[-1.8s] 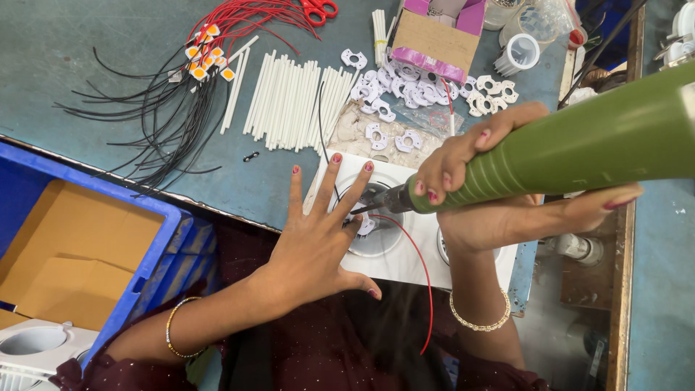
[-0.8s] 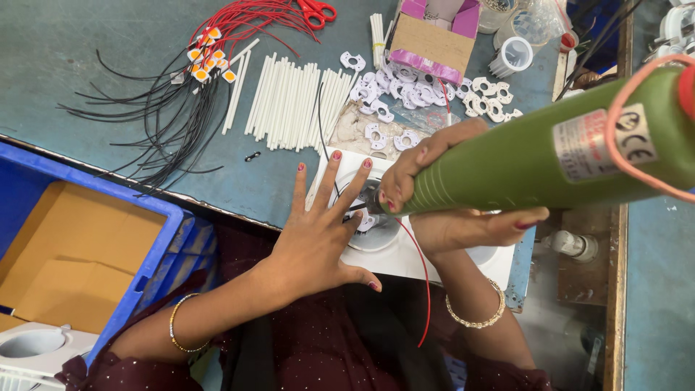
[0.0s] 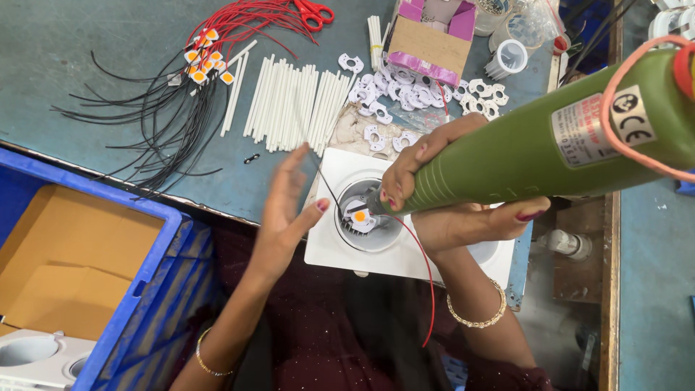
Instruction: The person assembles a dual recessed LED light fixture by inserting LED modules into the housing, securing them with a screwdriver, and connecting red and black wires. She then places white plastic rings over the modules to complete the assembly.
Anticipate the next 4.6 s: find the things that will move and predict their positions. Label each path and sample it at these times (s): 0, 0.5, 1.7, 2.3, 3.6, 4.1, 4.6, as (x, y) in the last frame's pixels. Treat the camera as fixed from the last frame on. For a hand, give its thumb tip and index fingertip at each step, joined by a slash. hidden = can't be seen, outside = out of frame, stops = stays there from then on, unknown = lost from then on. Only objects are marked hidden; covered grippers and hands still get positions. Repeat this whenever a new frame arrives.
green electric screwdriver: (538, 147) (506, 136) (536, 162) (544, 170) (676, 273) stops
white dual light housing: (410, 226) (412, 227) (408, 222) (410, 222) (405, 226) (407, 228) (387, 228)
red wire: (426, 264) (426, 264) (426, 264) (426, 264) (422, 254) (382, 226) (350, 213)
left hand: (330, 208)/(317, 161) (340, 216)/(346, 193) (344, 217)/(350, 191) (342, 216)/(346, 193) (341, 229)/(340, 199) (341, 214)/(336, 175) (296, 212)/(328, 170)
right hand: (563, 222)/(433, 156) (535, 198)/(409, 154) (560, 221)/(476, 160) (434, 162)/(466, 147) (428, 287)/(426, 276) (401, 239)/(395, 234) (360, 218)/(370, 224)

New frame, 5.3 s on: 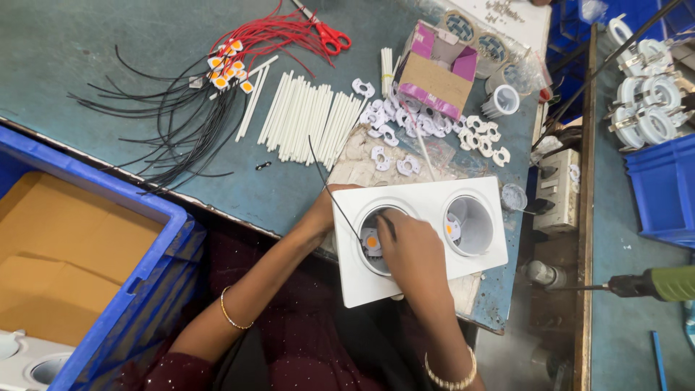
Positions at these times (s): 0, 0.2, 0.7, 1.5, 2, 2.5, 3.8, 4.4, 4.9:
red wire: (360, 186) (355, 175) (354, 164) stops
black wire: (328, 190) (328, 190) (309, 215) (387, 229) (377, 232) (370, 223) hidden hidden hidden
left hand: (360, 196)/(368, 198) (344, 153)/(347, 157) (305, 106)/(311, 109) (358, 203)/(358, 210) (356, 203)/(359, 208) (352, 199)/(360, 204) (352, 219)/(353, 216) stops
right hand: (380, 223)/(384, 223) (397, 235)/(393, 225) (354, 258)/(361, 250) (390, 244)/(395, 248) (381, 246)/(391, 254) (371, 225)/(376, 227) (476, 257)/(502, 243) (393, 237)/(383, 225) (393, 239)/(385, 226)

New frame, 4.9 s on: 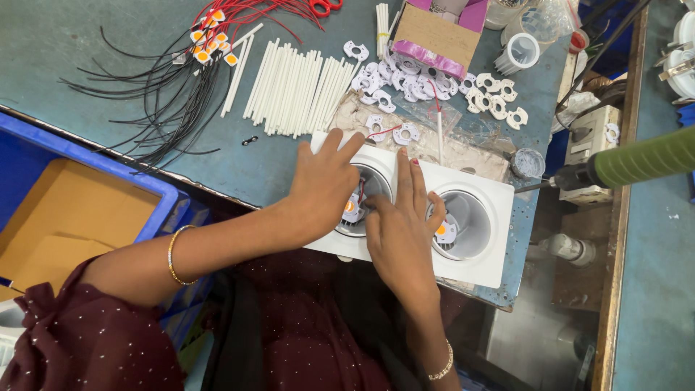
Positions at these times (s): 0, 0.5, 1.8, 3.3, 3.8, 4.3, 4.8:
white sleeve tube: (240, 74) (240, 74) (240, 74) (417, 85) (483, 119) (460, 115) (490, 97)
left hand: (334, 198)/(338, 186) (339, 185)/(343, 179) (334, 196)/(338, 196) (377, 123)/(377, 121) (334, 99)/(325, 121) (368, 157)/(381, 162) (387, 112)/(394, 118)
right hand: (376, 215)/(370, 201) (379, 216)/(369, 195) (375, 215)/(362, 197) (370, 180)/(371, 153) (420, 162)/(414, 156) (421, 154)/(416, 145) (428, 137)/(432, 123)

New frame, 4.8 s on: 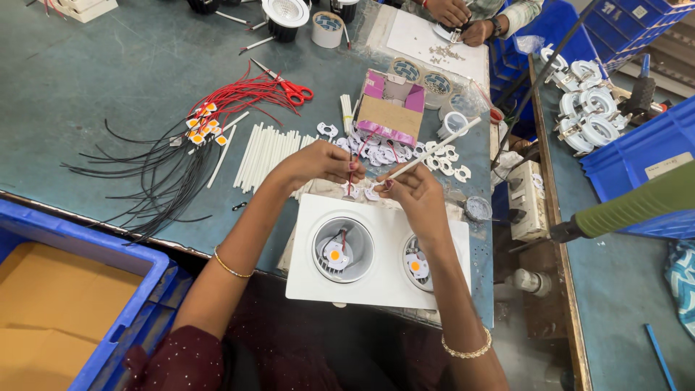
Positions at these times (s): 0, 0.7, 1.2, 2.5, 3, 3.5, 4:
red wire: (350, 179) (365, 175) (376, 149) (348, 184) (349, 192) (338, 237) (338, 237)
black wire: (350, 172) (359, 176) (370, 151) hidden hidden hidden hidden
white sleeve tube: (432, 151) (465, 105) (438, 91) (390, 129) (364, 144) (357, 166) (342, 182)
left hand: (354, 167)/(360, 172) (377, 150)/(385, 149) (371, 153)/(381, 151) (358, 168)/(366, 174) (348, 197)/(354, 201) (326, 212)/(335, 217) (321, 216)/(332, 220)
right hand: (390, 182)/(391, 172) (414, 133)/(419, 121) (397, 128)/(400, 114) (366, 166)/(363, 166) (355, 179)/(352, 181) (345, 198)/(358, 207) (340, 205)/(352, 210)

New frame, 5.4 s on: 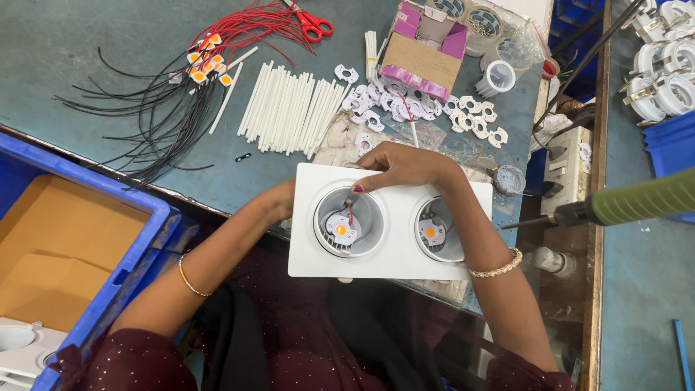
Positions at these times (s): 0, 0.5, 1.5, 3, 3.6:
left hand: (339, 180)/(353, 183) (342, 176)/(357, 180) (319, 164)/(327, 163) (318, 222)/(322, 213) (322, 223)/(325, 214)
right hand: (357, 193)/(361, 192) (357, 192)/(358, 190) (352, 189)/(367, 165) (356, 234)/(345, 223) (346, 234)/(344, 220)

